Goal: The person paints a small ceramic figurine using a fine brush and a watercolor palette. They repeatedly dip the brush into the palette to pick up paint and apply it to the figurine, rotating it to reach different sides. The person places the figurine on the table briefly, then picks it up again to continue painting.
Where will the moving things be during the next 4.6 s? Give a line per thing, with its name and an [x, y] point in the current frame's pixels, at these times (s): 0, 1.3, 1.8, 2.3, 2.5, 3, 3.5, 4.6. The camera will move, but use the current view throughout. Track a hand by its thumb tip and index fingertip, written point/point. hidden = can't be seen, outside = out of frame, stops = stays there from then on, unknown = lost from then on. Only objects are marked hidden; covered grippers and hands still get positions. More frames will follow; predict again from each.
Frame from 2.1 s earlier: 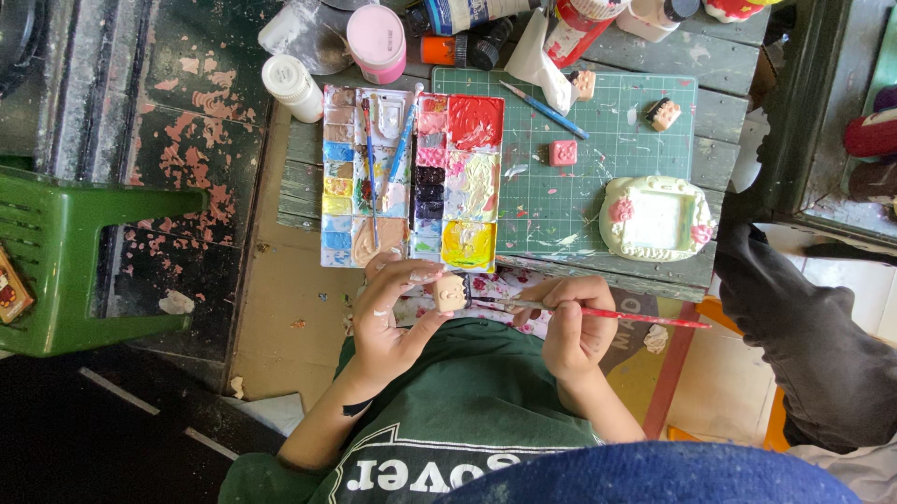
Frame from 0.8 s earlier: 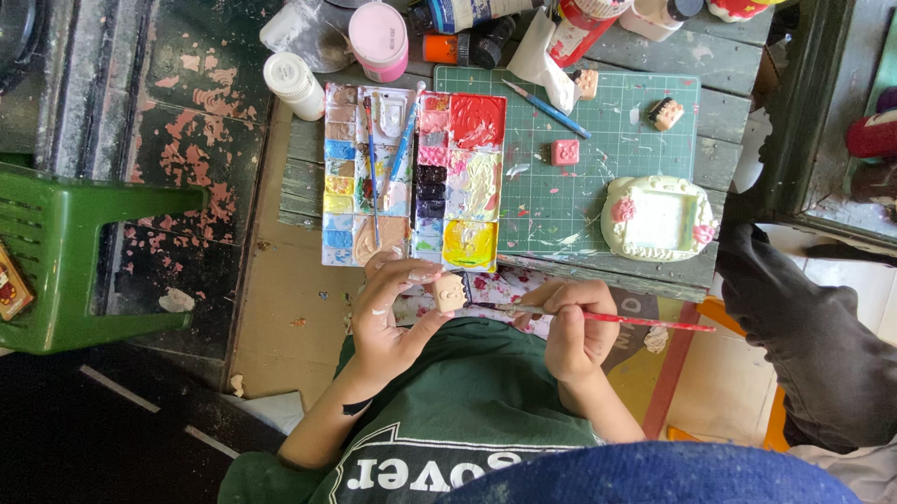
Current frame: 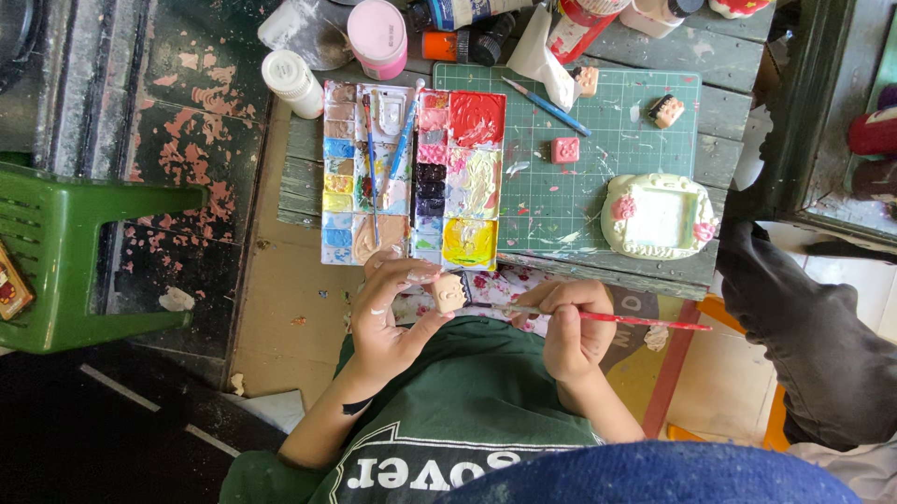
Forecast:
small beige and black ceramic figurine: [451, 291] [453, 295] [453, 295] [450, 295] [450, 294] [445, 288] [444, 281] [446, 272]
red-handled fine paintbrush: [589, 315] [586, 354] [588, 355] [588, 355] [588, 354] [585, 343] [582, 341] [597, 254]
left hand: [451, 309]/[432, 276] [459, 317]/[429, 282] [459, 318]/[429, 283] [458, 315]/[429, 282] [457, 315]/[428, 283] [450, 311]/[420, 273] [443, 303]/[422, 264] [431, 288]/[441, 254]
right hand: [568, 302]/[558, 302] [554, 329]/[548, 326] [554, 331]/[547, 326] [552, 332]/[545, 328] [553, 331]/[546, 326] [556, 321]/[548, 317] [551, 319]/[545, 316] [575, 242]/[568, 244]

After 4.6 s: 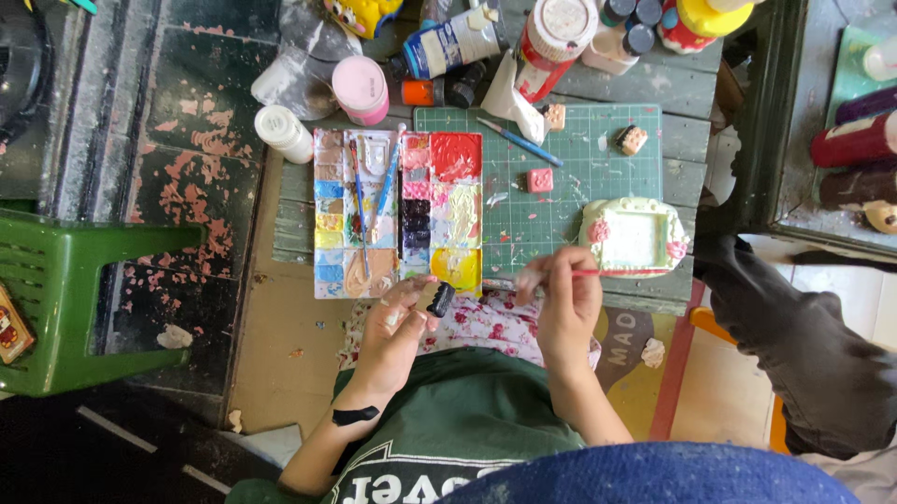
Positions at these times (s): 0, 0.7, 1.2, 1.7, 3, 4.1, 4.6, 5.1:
small beige and black ceramic figurine: [436, 298] [429, 284] [442, 289] [442, 272] [515, 233] [474, 254] [488, 276] [494, 279]
red-handled fine paintbrush: [577, 274] [580, 294] [581, 296] [571, 286] [597, 304] [600, 302] [614, 295] [634, 284]
left hand: [422, 314]/[430, 280] [411, 294]/[440, 281] [447, 311]/[437, 277] [440, 288]/[423, 265] [517, 242]/[514, 216] [478, 265]/[448, 252] [486, 297]/[466, 270] [488, 302]/[472, 273]
right hand: [556, 264]/[550, 266] [563, 281]/[568, 282] [565, 282]/[567, 283] [539, 272]/[545, 267] [590, 265]/[594, 264] [594, 270]/[599, 268] [595, 289]/[591, 289] [608, 271]/[608, 273]

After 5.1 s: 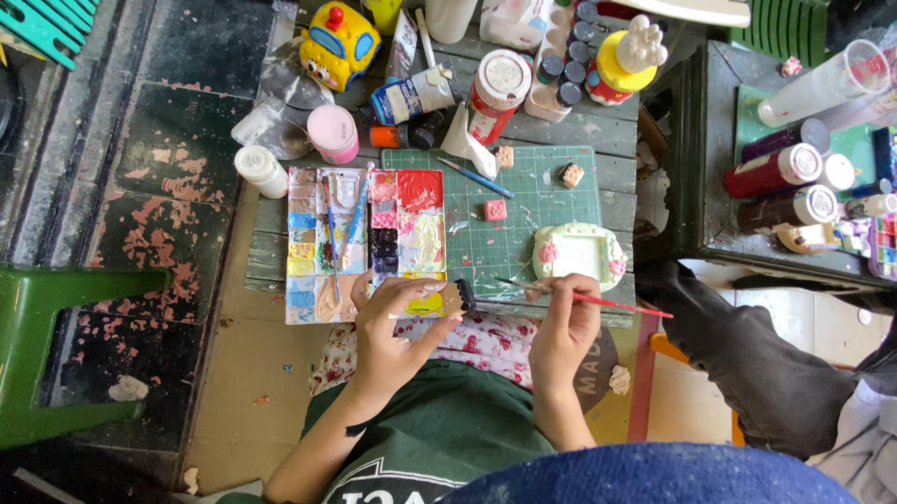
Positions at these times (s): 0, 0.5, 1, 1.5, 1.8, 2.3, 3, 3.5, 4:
red-handled fine paintbrush: [583, 298] [550, 322] [547, 328] [568, 337] [562, 335] [568, 352] [574, 348] [577, 353] [575, 326]
left hand: [453, 319]/[436, 291] [463, 325]/[466, 293] [463, 326]/[462, 289] [452, 330]/[449, 292] [455, 332]/[451, 290] [454, 331]/[450, 289] [457, 330]/[452, 288] [456, 330]/[451, 290] [449, 315]/[429, 290]
right hand: [560, 288]/[560, 289] [535, 311]/[540, 314] [523, 317]/[534, 316] [541, 319]/[549, 318] [546, 328]/[549, 324] [546, 335]/[545, 334] [553, 335]/[547, 332] [556, 333]/[543, 332] [566, 314]/[551, 312]

